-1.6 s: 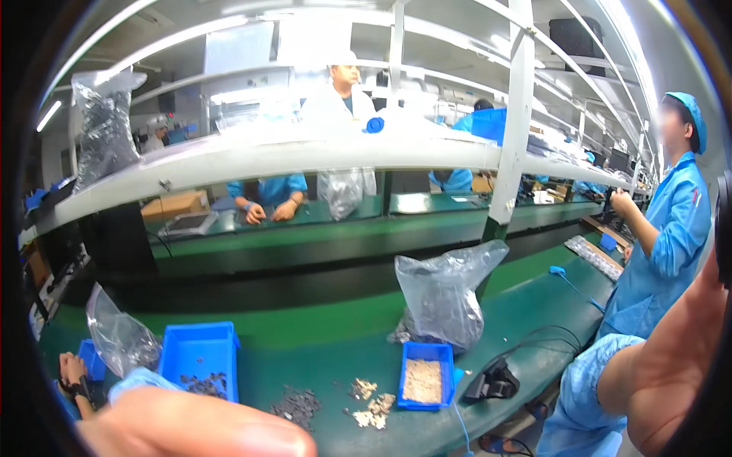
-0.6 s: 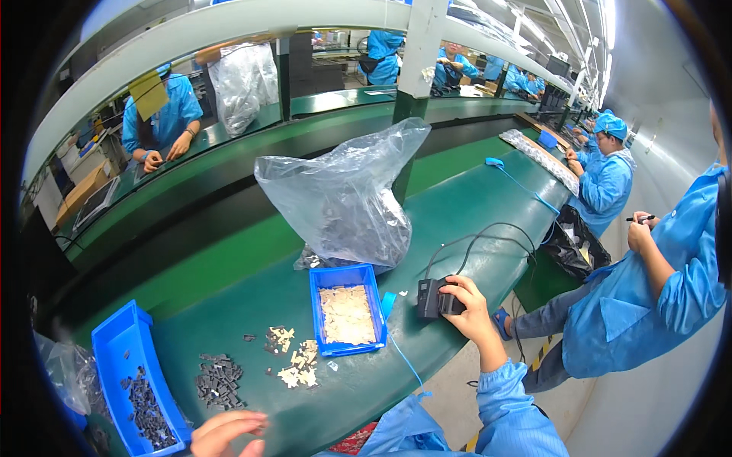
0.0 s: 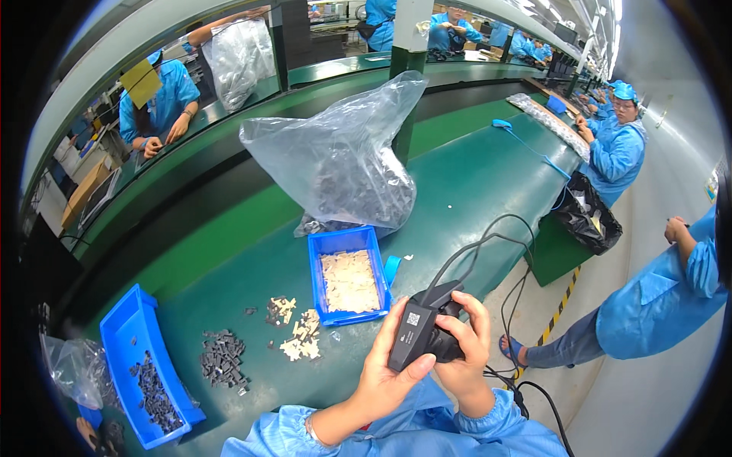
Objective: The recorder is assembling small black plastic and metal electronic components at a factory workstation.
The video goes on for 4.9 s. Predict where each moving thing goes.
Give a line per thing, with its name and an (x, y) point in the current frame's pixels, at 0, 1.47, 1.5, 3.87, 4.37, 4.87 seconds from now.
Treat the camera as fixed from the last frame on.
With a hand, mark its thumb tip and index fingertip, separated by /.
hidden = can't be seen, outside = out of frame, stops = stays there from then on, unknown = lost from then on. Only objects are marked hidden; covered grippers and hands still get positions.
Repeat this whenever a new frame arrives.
black wrist camera with strap and cable: (426, 329) (415, 315) (420, 302) (540, 306) hidden hidden
left hand: (436, 362)/(401, 300) (440, 342)/(436, 278) (458, 337)/(462, 266) outside unknown
right hand: (424, 342)/(439, 316) (432, 343)/(449, 319) (433, 338)/(449, 315) (564, 292)/(547, 255) (546, 266)/(543, 254) (421, 415)/(391, 398)

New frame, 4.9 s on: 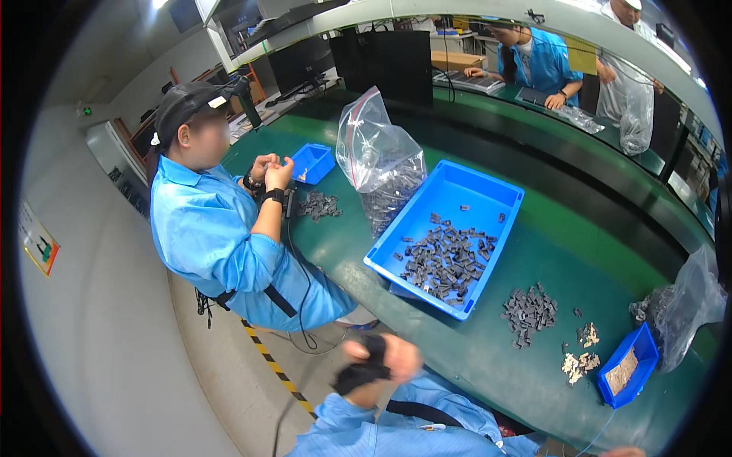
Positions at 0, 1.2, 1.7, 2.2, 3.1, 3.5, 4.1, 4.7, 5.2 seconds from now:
black wrist camera with strap and cable: (364, 363) (434, 353) (418, 351) (409, 351) (403, 347) (400, 342) hidden hidden hidden
left hand: (353, 356)/(387, 368) (415, 367)/(421, 376) (211, 323)/(230, 323) (316, 249)/(311, 242) (285, 209)/(278, 188) (285, 192)/(281, 188) (282, 189)/(284, 189) (283, 194)/(285, 193) (273, 166)/(261, 152)
right hand: outside (433, 381)/(439, 353) (416, 368)/(423, 338) (411, 370)/(418, 340) (409, 367)/(414, 339) (410, 363)/(408, 337) (413, 366)/(414, 340) stops

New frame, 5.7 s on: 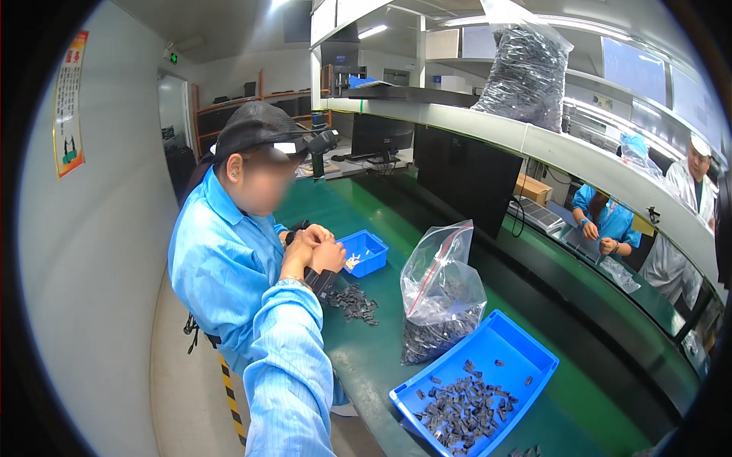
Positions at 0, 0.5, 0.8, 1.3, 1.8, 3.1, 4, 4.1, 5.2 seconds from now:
left hand: (304, 248)/(297, 227) (294, 246)/(294, 225) (299, 249)/(296, 237) (320, 298)/(325, 286) outside outside outside outside outside

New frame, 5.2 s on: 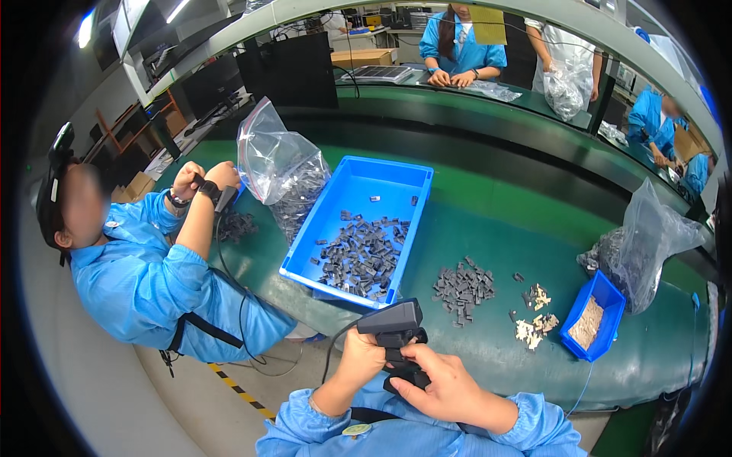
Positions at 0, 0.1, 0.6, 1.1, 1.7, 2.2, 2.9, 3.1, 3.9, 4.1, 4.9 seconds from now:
black wrist camera with strap and cable: hidden hidden hidden hidden hidden hidden hidden hidden (490, 375) (487, 367) (461, 370)
black wrist camera with strap and cable: (392, 327) (383, 310) (323, 299) (338, 362) (263, 373) (318, 364) (266, 361) (286, 392) (374, 381) (382, 378) (363, 379)
left hand: (402, 341)/(406, 335) (401, 337)/(403, 331) (324, 316)/(340, 323) (357, 366)/(387, 306) (279, 398)/(248, 282) (421, 327)/(443, 311) (277, 262)/(269, 219) (260, 278)/(250, 245) (474, 410)/(488, 351) (475, 392)/(488, 358) (455, 398)/(464, 358)
right hand: (394, 385)/(399, 354) (394, 383)/(398, 356) (383, 373)/(378, 352) (392, 379)/(384, 360) (365, 403)/(352, 393) (353, 399)/(352, 387) (363, 402)/(337, 378) (353, 422)/(338, 411) (520, 351)/(519, 340) (505, 377)/(513, 348) (480, 361)/(482, 346)

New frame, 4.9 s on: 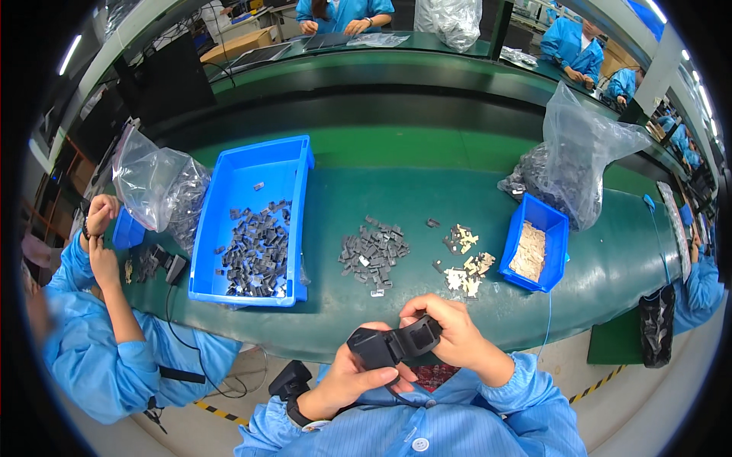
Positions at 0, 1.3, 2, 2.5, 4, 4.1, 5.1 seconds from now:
black wrist camera with strap and cable: (391, 344) (471, 300) (533, 314) (518, 323) (587, 330) (587, 327) (602, 393)
black wrist camera with strap and cable: (292, 383) (335, 355) (395, 347) (359, 352) (381, 382) (378, 379) (388, 375)
left hand: (394, 377)/(392, 329) (484, 330)/(459, 297) (514, 335)/(514, 323) (494, 363)/(501, 313) (512, 379)/(516, 364) (512, 380)/(517, 364) (501, 408)/(515, 400)
right hand: (411, 328)/(406, 312) (432, 435)/(425, 434) (517, 359)/(515, 350) (498, 371)/(502, 342) (571, 347)/(566, 292) (573, 346)/(566, 290) (600, 356)/(601, 346)

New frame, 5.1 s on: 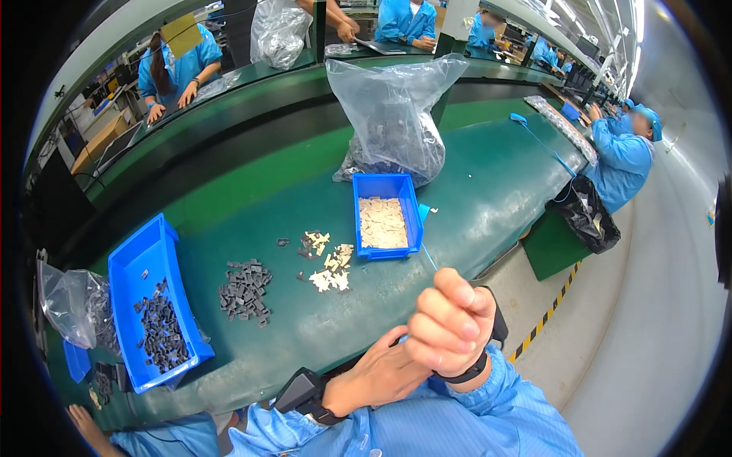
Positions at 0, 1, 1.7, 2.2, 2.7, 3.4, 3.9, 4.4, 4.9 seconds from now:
black wrist camera with strap and cable: (494, 329) (512, 276) (488, 311) (417, 328) (428, 317) (417, 332) (422, 299) (426, 308) (452, 324)
black wrist camera with strap and cable: (302, 393) (219, 454) (221, 401) (226, 415) (231, 404) (251, 406) (254, 396) (300, 384) (295, 389)
blue anti-static wrist strap: (424, 213) (424, 213) (396, 275) (296, 331) (308, 316) (382, 355) (400, 337) (389, 345) (394, 345)
left hand: (431, 377)/(438, 364) (274, 404)/(270, 394) (331, 363)/(310, 331) (316, 356)/(312, 344) (335, 360)/(334, 351) (380, 388)/(387, 378) (371, 377)/(376, 356) (403, 365)/(382, 314) (412, 345)/(404, 310)
right hand: (470, 293)/(454, 286) (439, 218)/(439, 227) (420, 301)/(414, 291) (325, 363)/(300, 340) (369, 324)/(295, 284) (321, 369)/(304, 267) (327, 277)/(313, 270) (295, 279)/(280, 272) (340, 286)/(328, 276)

